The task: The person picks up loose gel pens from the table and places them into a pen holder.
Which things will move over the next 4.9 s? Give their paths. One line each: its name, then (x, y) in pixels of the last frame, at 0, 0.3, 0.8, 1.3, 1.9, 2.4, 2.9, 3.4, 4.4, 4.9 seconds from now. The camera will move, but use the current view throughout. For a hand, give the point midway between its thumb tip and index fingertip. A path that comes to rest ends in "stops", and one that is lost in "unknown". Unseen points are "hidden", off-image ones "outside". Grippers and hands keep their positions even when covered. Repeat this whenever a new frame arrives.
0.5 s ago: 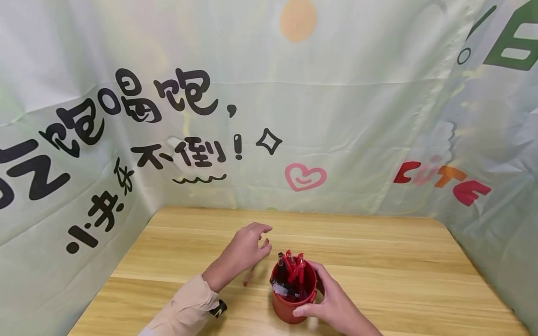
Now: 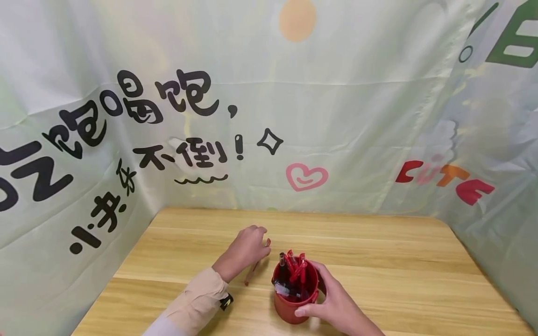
red gel pen: (256, 263) (256, 263) (257, 263) (257, 263) (256, 262) (255, 254) (261, 250) (267, 254) (274, 248) (282, 248)
left hand: (271, 241) (271, 248) (268, 252) (268, 252) (268, 251) (270, 246) (275, 236) (281, 235) (284, 230) (288, 234)

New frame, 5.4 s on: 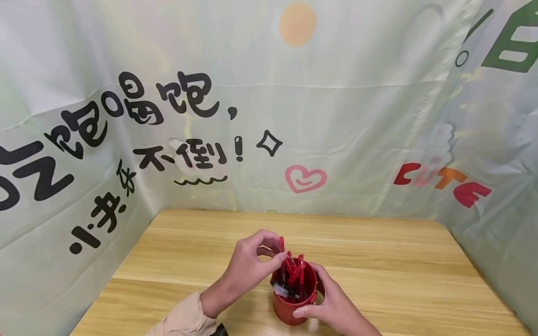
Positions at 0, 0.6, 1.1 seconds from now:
left hand: (288, 252) (287, 260) (288, 265)

